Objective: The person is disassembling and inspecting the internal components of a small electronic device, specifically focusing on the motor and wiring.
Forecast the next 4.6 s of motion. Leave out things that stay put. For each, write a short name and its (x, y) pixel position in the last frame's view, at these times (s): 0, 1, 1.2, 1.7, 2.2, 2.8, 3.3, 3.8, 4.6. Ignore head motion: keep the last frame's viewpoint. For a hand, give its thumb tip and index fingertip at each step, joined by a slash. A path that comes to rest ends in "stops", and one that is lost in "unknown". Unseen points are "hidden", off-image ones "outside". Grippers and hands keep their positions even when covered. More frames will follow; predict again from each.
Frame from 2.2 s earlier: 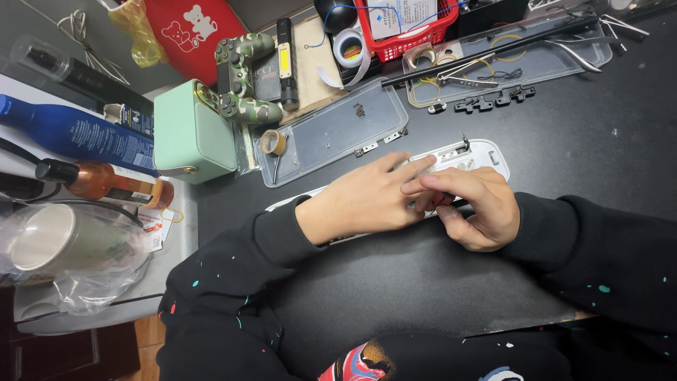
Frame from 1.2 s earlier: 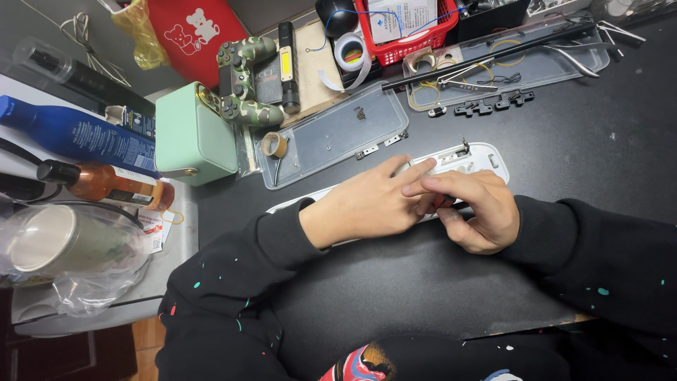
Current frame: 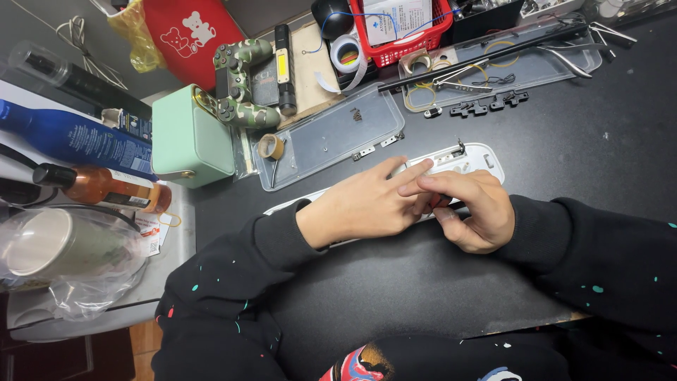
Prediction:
red and black screwdriver: (438, 201) (436, 196) (425, 211) (423, 212) (420, 215) (426, 222) (430, 212) (431, 221) (430, 215)
left hand: (420, 209)/(417, 209) (402, 221)/(416, 197) (402, 219)/(421, 193) (400, 215)/(423, 192) (399, 218)/(427, 198) (401, 217)/(422, 203) (401, 217)/(433, 196) (403, 214)/(422, 201) (399, 209)/(420, 201)
right hand: (430, 211)/(414, 180) (426, 204)/(431, 178) (422, 219)/(428, 203) (419, 220)/(424, 208) (415, 224)/(422, 211) (414, 226)/(417, 216) (415, 218)/(414, 189) (423, 222)/(424, 215) (416, 216)/(407, 185)

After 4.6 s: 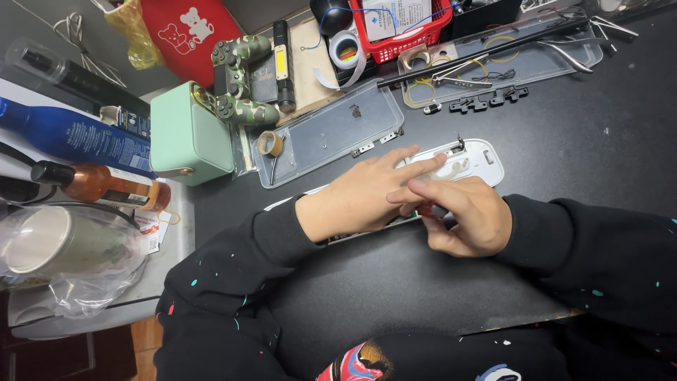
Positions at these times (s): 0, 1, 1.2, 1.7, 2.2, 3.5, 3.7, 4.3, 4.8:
red and black screwdriver: (428, 211) (438, 205) (438, 204) stops
left hand: (398, 205)/(419, 197) (414, 204)/(428, 196) (417, 206)/(431, 196) (420, 206)/(426, 196) (417, 204)/(419, 197) (419, 205)/(423, 196) (418, 207)/(424, 196) (420, 203)/(423, 197) (402, 185)/(404, 187)
right hand: (414, 212)/(405, 181) (435, 213)/(419, 182) (433, 212)/(417, 181) (432, 212)/(416, 179) (436, 210)/(417, 177) (439, 208)/(419, 175) (437, 209)/(418, 175) (436, 208)/(417, 172) (442, 209)/(426, 175)

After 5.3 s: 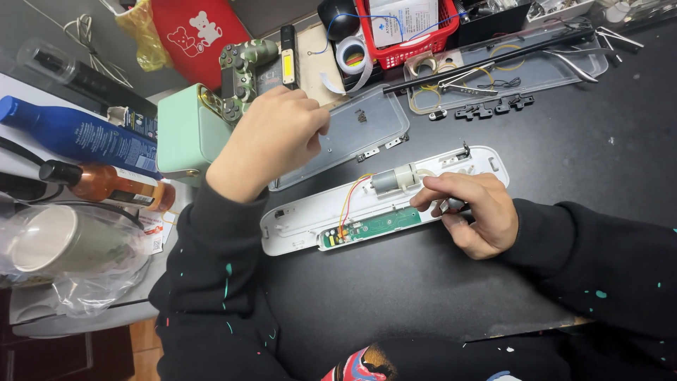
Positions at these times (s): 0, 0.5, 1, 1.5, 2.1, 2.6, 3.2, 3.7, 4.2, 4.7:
red and black screwdriver: (447, 205) (445, 204) (445, 205) (444, 204) (444, 205) (444, 205) (443, 206) (446, 197) (444, 193) (382, 218)
opened white device with motor and circuit board: (385, 200) (385, 200) (385, 200) (385, 200) (385, 200) (385, 200) (385, 200) (385, 200) (381, 202) (399, 197)
left hand: (307, 136)/(312, 135) (308, 143)/(315, 137) (315, 153)/(327, 144) (321, 152)/(325, 148) (319, 140)/(320, 136) (318, 140)/(319, 136) (320, 139)/(321, 136) (328, 139)/(326, 133) (358, 221)/(363, 172) (374, 206)/(380, 169)
right hand: (445, 213)/(426, 180) (445, 212)/(426, 178) (446, 211)/(425, 178) (444, 212)/(423, 179) (443, 212)/(422, 180) (444, 212)/(423, 181) (444, 213)/(421, 181) (440, 205)/(423, 169) (432, 201)/(428, 164) (367, 233)/(364, 198)

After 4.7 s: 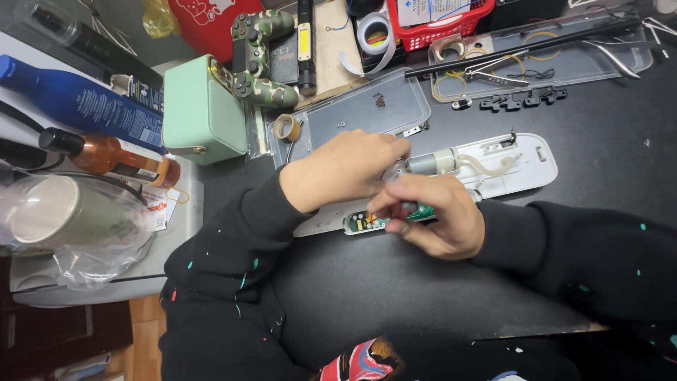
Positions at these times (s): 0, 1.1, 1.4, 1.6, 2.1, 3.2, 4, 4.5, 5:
red and black screwdriver: (405, 210) (418, 206) (412, 208) (408, 207) (412, 200) (411, 196) (404, 200) (409, 200) (415, 200)
left hand: (390, 196)/(399, 158) (396, 222)/(407, 203) (393, 220)/(407, 197) (394, 214)/(410, 191) (393, 209)/(412, 189) (387, 204)/(419, 183) (399, 207)/(407, 198) (394, 208)/(412, 190) (395, 210)/(396, 201)
right hand: (387, 224)/(388, 187) (395, 225)/(409, 191) (392, 226)/(398, 198) (388, 222)/(392, 196) (392, 218)/(396, 193) (388, 214)/(392, 182) (385, 215)/(385, 191) (396, 216)/(389, 196) (400, 216)/(397, 190)

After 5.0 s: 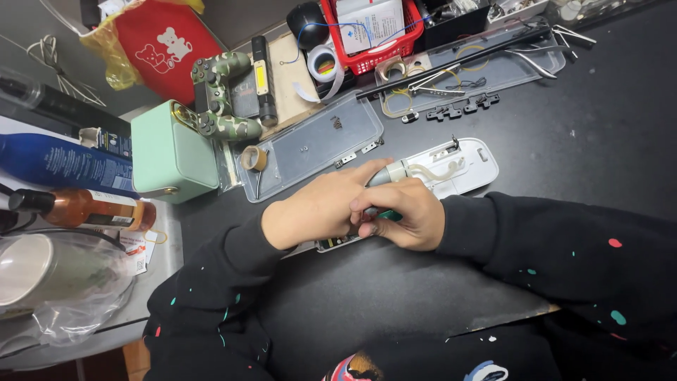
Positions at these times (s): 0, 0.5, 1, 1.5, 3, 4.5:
left hand: (361, 223)/(361, 215) (362, 234)/(379, 194) (362, 234)/(377, 199) (363, 234)/(372, 206) stops

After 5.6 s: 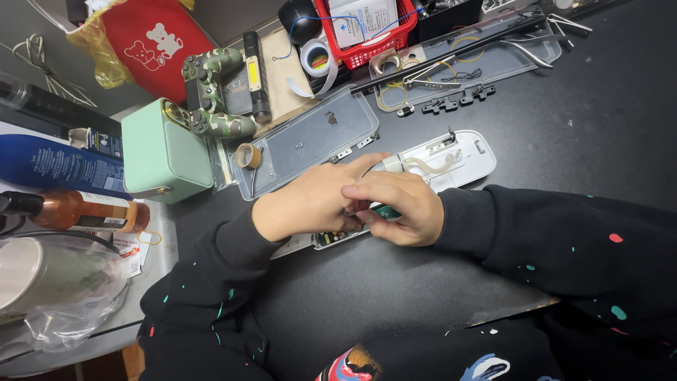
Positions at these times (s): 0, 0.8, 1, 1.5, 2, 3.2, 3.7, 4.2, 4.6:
left hand: (358, 229)/(386, 162) (353, 226)/(368, 198) (356, 226)/(377, 188) (361, 224)/(371, 201) (357, 226)/(369, 203) (358, 229)/(375, 188) (356, 228)/(371, 194) (357, 224)/(385, 169) (359, 228)/(393, 153)
right hand: (358, 212)/(343, 190) (367, 215)/(348, 205) (368, 220)/(351, 201) (354, 225)/(346, 209) (352, 222)/(345, 204) (363, 217)/(351, 207) (366, 220)/(352, 205) (353, 221)/(344, 193) (355, 218)/(341, 191)

